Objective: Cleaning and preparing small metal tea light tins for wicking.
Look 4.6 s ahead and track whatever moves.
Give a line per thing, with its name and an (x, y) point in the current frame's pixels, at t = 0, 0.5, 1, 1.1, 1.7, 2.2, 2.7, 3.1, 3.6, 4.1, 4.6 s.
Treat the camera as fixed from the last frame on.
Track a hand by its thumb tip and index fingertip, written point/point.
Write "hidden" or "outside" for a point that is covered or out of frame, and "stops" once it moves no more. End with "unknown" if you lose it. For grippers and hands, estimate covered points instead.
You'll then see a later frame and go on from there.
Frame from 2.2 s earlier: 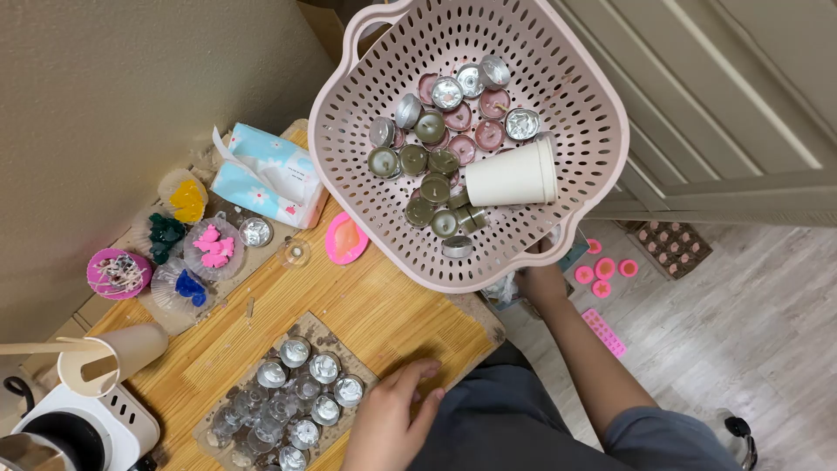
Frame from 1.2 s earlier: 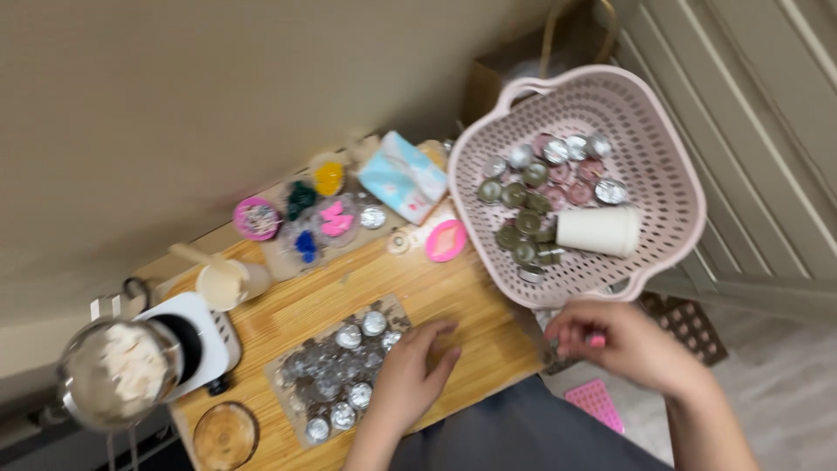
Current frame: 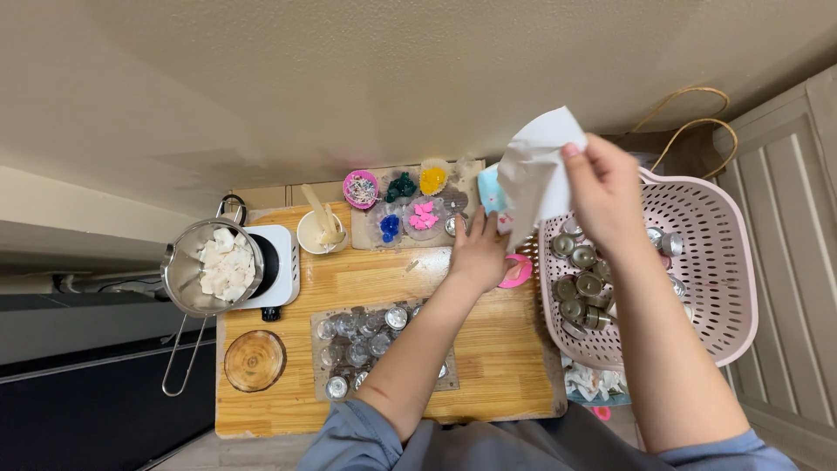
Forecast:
white paper tissue: (536, 170) (509, 269) (402, 344) (382, 350) (379, 354) (350, 421) (378, 421) (465, 397) (533, 381) (496, 390) (502, 411)
small silver tea light tin: (435, 338) (435, 338) (435, 338) (435, 338) (435, 338) (435, 338) (435, 338) (435, 338) (445, 349) (455, 360) (454, 384)
left hand: (515, 264)/(509, 232) (427, 298)/(476, 266) (412, 363)/(430, 341) (392, 367)/(414, 353) (355, 375)/(370, 361) (330, 385)/(352, 384) (373, 401)/(380, 390) (415, 368)/(415, 358) (446, 337)/(448, 335) (465, 359)/(465, 349) (468, 405)/(473, 370)
right hand: (565, 152)/(554, 161) (599, 219)/(564, 213) (420, 368)/(430, 344) (391, 401)/(390, 369) (398, 357)/(395, 357) (389, 424)/(359, 410) (417, 408)/(399, 379) (471, 395)/(466, 386) (544, 377)/(539, 369) (504, 385)/(494, 375) (508, 405)/(496, 394)

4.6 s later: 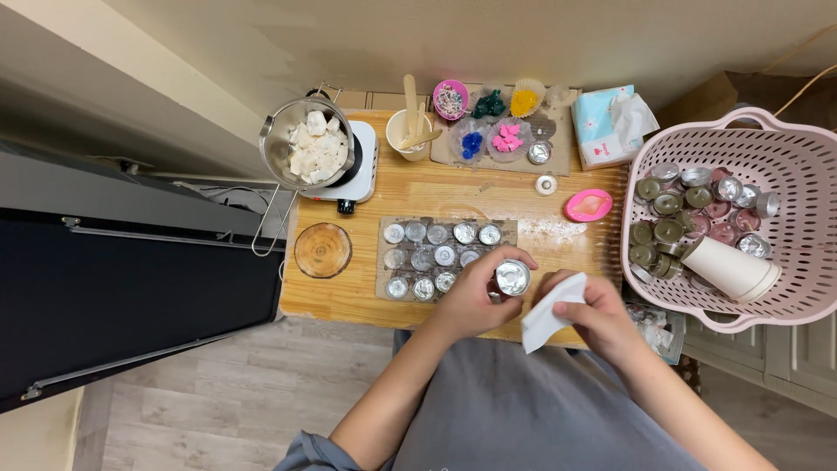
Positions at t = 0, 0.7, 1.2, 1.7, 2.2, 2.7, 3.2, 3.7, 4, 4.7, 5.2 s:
white paper tissue: (552, 311) (554, 279) (517, 269) (509, 283) (519, 261) (493, 255) (479, 257) (482, 250) (493, 257) (531, 233) (574, 233)
small silver tea light tin: (511, 277) (513, 282) (506, 278) (503, 280) (490, 272) (478, 270) hidden hidden hidden (469, 267) (493, 253)
left hand: (521, 300)/(532, 268) (545, 293)/(533, 269) (532, 279)/(517, 252) (513, 278)/(509, 260) (501, 270)/(494, 253) (492, 267)/(479, 255) (479, 269)/(473, 256) (477, 279)/(469, 252) (471, 270)/(464, 256) (496, 287)/(486, 254) (496, 249)/(502, 229)
right hand: (558, 308)/(545, 299) (564, 286)/(559, 264) (536, 298)/(514, 270) (514, 286)/(503, 277) (545, 313)/(499, 262) (523, 313)/(468, 267) (513, 326)/(456, 270) (498, 312)/(459, 257) (506, 314)/(470, 259) (554, 243)/(556, 262) (591, 242)/(592, 260)

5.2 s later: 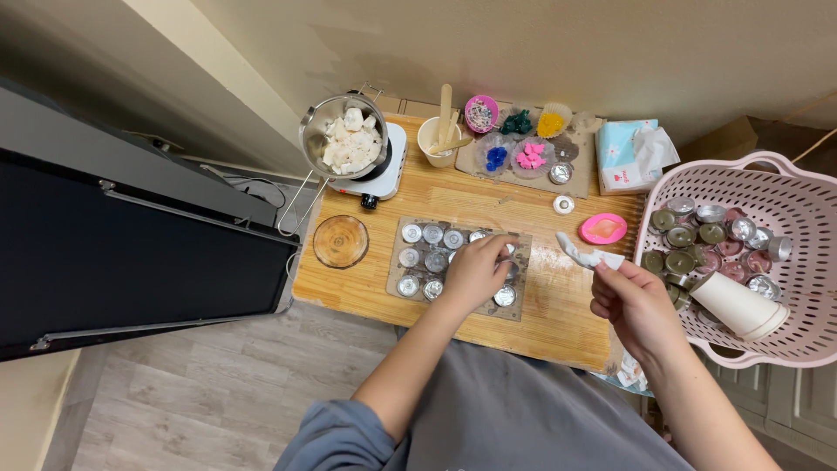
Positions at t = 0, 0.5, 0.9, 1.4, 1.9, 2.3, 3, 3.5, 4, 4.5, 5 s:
white paper tissue: (587, 254) (592, 269) (589, 265) (535, 266) (496, 280) (456, 275) (448, 264) (468, 237) (482, 239) (467, 247) (450, 246)
left hand: (508, 262)/(516, 243) (508, 266)/(508, 260) (520, 247)/(514, 236) (517, 274)/(509, 267) (459, 264)/(474, 264) (441, 281)/(439, 264) (424, 271)/(425, 258) (399, 241)/(403, 227) (422, 306)/(415, 274) (424, 288)/(413, 263) (448, 291)/(434, 255)
right hand: (602, 264)/(602, 282) (606, 281)/(604, 295) (592, 276)/(586, 282) (543, 255)/(532, 250) (511, 279)/(492, 266) (468, 268)/(446, 246) (444, 263)/(438, 252) (470, 235)/(467, 228) (487, 239)/(480, 230) (475, 244)/(467, 237) (458, 242)/(448, 235)

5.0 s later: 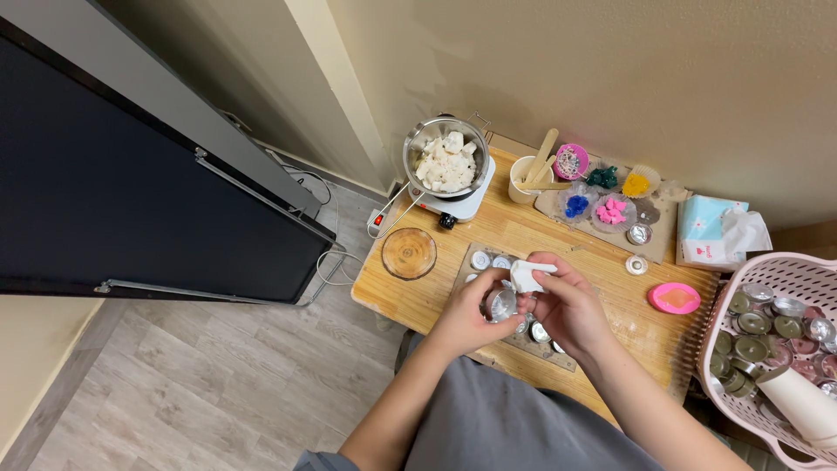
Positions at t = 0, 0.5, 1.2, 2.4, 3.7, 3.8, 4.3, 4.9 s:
white paper tissue: (530, 275) (552, 280) (509, 281) (521, 285) (525, 308) (524, 310) (524, 314) (577, 310)
small silver tea light tin: (501, 304) (500, 297) (504, 287) (510, 282) hidden hidden hidden (506, 284)
left hand: (522, 318)/(513, 280) (534, 328)/(517, 289) (526, 299)/(520, 271) (520, 275)/(513, 260) (511, 272)/(526, 277) (512, 275)/(526, 279) (516, 294)/(523, 287) (477, 249)/(510, 269)
right hand: (540, 272)/(530, 263) (561, 275)/(554, 261) (544, 311)/(510, 276) (507, 294)/(511, 307) (519, 315)/(507, 305) (519, 313)/(509, 320) (532, 308)/(550, 335) (586, 304)/(581, 322)

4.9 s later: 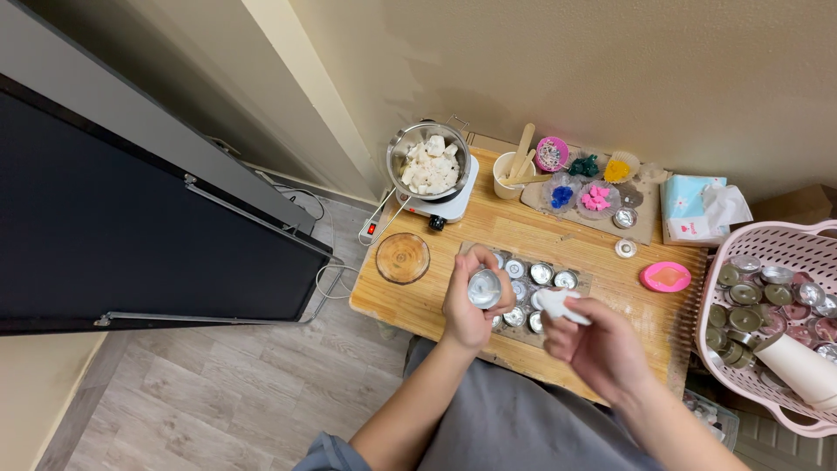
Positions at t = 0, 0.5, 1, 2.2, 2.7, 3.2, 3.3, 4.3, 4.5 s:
white paper tissue: (560, 306) (573, 269) (539, 264) (510, 263) (503, 262) (504, 260) (502, 259) (501, 256) (508, 258)
small silver tea light tin: (485, 288) (502, 287) (521, 285) (495, 243) (492, 242) (491, 246) (491, 243) (488, 241) (488, 248)
left hand: (456, 255)/(491, 272) (495, 270)/(507, 271) (526, 303)/(519, 267) (494, 248)/(488, 230) (490, 244)/(487, 224) (490, 247)/(484, 230) (490, 245)/(484, 228) (485, 240)/(480, 231) (490, 252)/(488, 226)
right hand: (568, 299)/(564, 317) (570, 275)/(571, 258) (549, 285)/(550, 257) (513, 256)/(519, 256) (506, 256)/(512, 255) (504, 254)/(512, 255) (505, 254)/(508, 257) (500, 254)/(507, 257) (511, 250)/(515, 254)

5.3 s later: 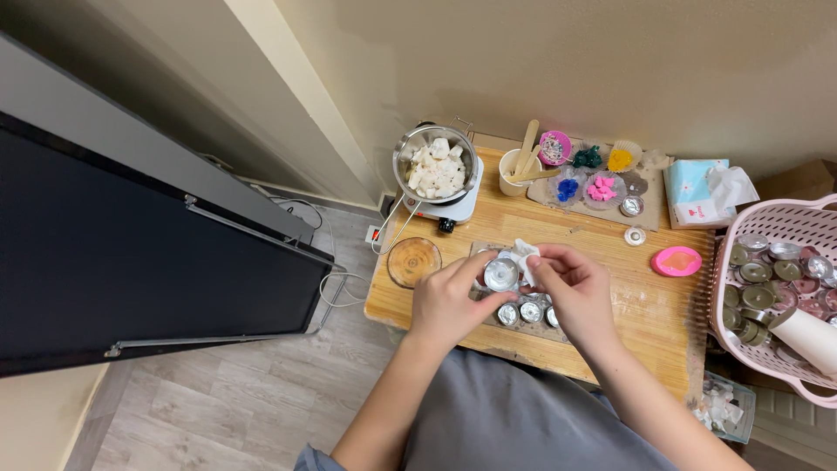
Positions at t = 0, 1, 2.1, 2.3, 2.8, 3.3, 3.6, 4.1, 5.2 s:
white paper tissue: (526, 259) (573, 288) (554, 310) (569, 309) (575, 314) (551, 306) (549, 324) (549, 308) (528, 300)
small silver tea light tin: (501, 275) (477, 303) (484, 308) stops
small silver tea light tin: hidden (502, 313) (531, 313) (539, 316) (548, 316) (546, 312) (544, 320) (540, 317) (528, 311)
left hand: (516, 296)/(494, 254) (480, 316)/(474, 286) (546, 326)/(545, 293) (560, 324)/(558, 289) (584, 328)/(567, 301) (564, 312)/(557, 293) (566, 328)/(552, 317) (562, 326)/(546, 317) (542, 312)/(531, 307)
right hand: (536, 260)/(528, 252) (578, 286)/(573, 281) (568, 306)/(553, 299) (587, 305)/(568, 294) (580, 332)/(574, 311) (555, 313)/(547, 305) (566, 328)/(551, 314) (567, 336)/(558, 325) (529, 312)/(531, 308)

